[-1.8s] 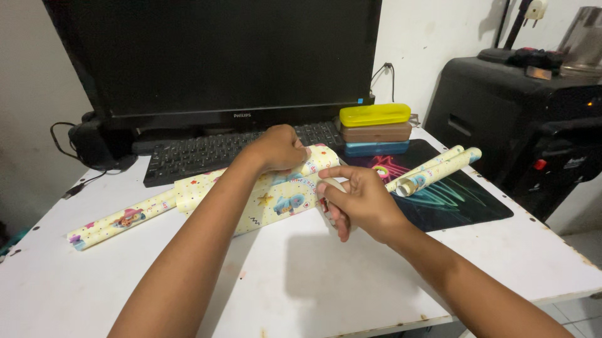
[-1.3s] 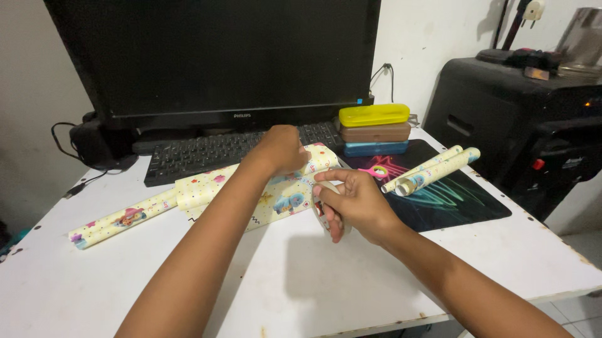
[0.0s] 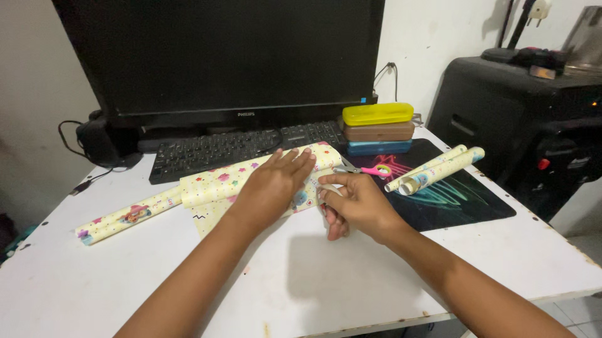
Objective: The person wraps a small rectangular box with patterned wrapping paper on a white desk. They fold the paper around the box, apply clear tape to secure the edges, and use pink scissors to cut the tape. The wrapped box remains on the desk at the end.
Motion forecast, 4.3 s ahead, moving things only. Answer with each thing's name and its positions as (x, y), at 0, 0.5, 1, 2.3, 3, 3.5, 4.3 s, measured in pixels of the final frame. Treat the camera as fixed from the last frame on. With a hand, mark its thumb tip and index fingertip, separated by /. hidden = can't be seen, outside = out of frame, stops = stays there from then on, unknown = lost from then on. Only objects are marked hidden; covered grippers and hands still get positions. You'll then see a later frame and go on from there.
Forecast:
pink-handled scissors: (366, 170) (366, 170) (366, 170) (361, 167) (385, 158) (363, 163) (343, 169)
left hand: (292, 185)/(312, 157) (292, 198)/(314, 170) (301, 205)/(316, 181) (354, 217)/(348, 222) (348, 218)/(348, 220) (344, 218)/(343, 219) (341, 219)/(340, 219)
right hand: (324, 195)/(318, 186) (317, 196)/(314, 181) (326, 193)/(324, 180) (373, 184)/(368, 171) (422, 171)/(392, 173) (400, 177)/(372, 180) (382, 185)/(355, 182)

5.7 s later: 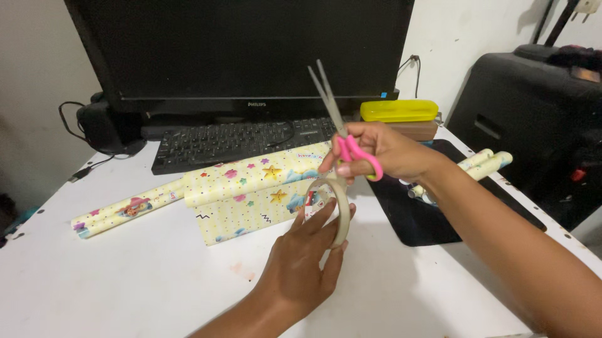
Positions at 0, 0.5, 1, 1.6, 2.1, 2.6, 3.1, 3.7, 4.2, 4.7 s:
roll of clear tape: (328, 212) (326, 217) (306, 226) (313, 230) (315, 231) (311, 236) (305, 235) (306, 236) (316, 232) (294, 250)
pink-handled scissors: (344, 137) (333, 147) (315, 117) (272, 138) (272, 142) (304, 133) (374, 192) (349, 193) (344, 193) (341, 200)
left hand: (340, 246)/(351, 219) (337, 250)/(347, 223) (337, 234)/(334, 240) (327, 235)/(339, 228) (325, 233)/(338, 225) (317, 231)/(333, 227) (312, 229)/(320, 222) (313, 227)/(323, 221) (325, 237)/(326, 240) (311, 254)/(292, 185)
right hand: (340, 174)/(337, 157) (331, 185)/(323, 164) (314, 161)/(308, 126) (279, 162)/(271, 128) (282, 164)/(273, 133) (314, 165)/(311, 141) (398, 217)/(380, 209) (374, 216)/(353, 208) (368, 217)/(345, 209) (362, 223)/(345, 214)

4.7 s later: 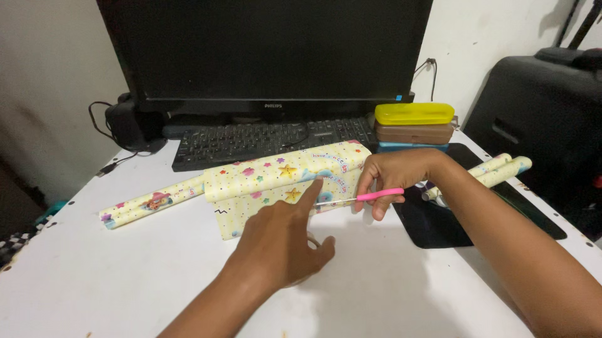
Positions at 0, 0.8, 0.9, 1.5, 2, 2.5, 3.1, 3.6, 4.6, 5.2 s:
roll of clear tape: (312, 244) (294, 270) (292, 272) (279, 260) (271, 240) (277, 236) (270, 230) (267, 230) (261, 228) (262, 225)
pink-handled scissors: (357, 198) (364, 201) (365, 200) (365, 175) (306, 180) (309, 178) (309, 178) (308, 178) (303, 178) (305, 173)
left hand: (329, 248)/(311, 182) (326, 250)/(301, 192) (326, 249)/(301, 193) (294, 247)/(271, 259) (283, 237)/(274, 249) (299, 248)/(283, 256) (300, 249)/(285, 255) (298, 250)/(282, 256) (291, 251)/(281, 256) (291, 245)/(279, 250)
right hand: (378, 221)/(360, 212) (384, 225)/(367, 216) (385, 224)/(368, 214) (386, 216)/(373, 202) (298, 212)/(304, 205) (301, 214)/(304, 198) (299, 215)/(304, 196) (299, 218)/(302, 199) (296, 218)/(298, 202) (292, 212)/(292, 191)

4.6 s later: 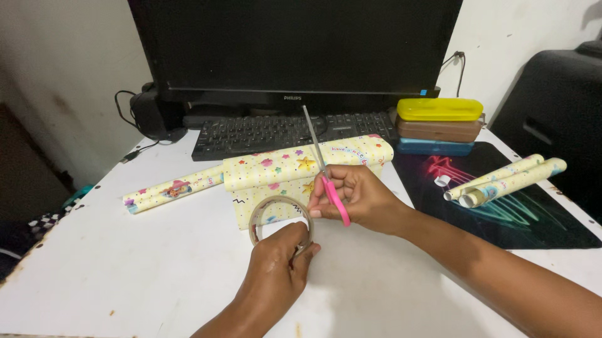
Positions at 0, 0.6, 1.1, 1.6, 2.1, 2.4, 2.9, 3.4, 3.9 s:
roll of clear tape: (281, 224) (282, 221) (288, 222) (292, 222) (295, 224) (304, 230) (305, 232) (304, 232) (298, 229)
pink-handled scissors: (325, 176) (327, 170) (319, 176) (304, 149) (287, 138) (283, 138) (279, 142) (284, 135) (378, 179)
left hand: (310, 249)/(300, 253) (311, 242)/(299, 247) (320, 243)/(300, 248) (304, 221)/(303, 224) (306, 226)/(320, 220) (310, 211)/(326, 222) (309, 207)/(326, 220) (305, 208)/(322, 215) (303, 210)/(277, 188)
right hand: (316, 216)/(318, 199) (313, 209)/(313, 188) (314, 210)/(311, 175) (305, 187)/(300, 139) (292, 166)/(284, 128) (291, 160)/(284, 125) (288, 167)/(283, 124) (282, 167)/(287, 125) (401, 214)/(385, 199)

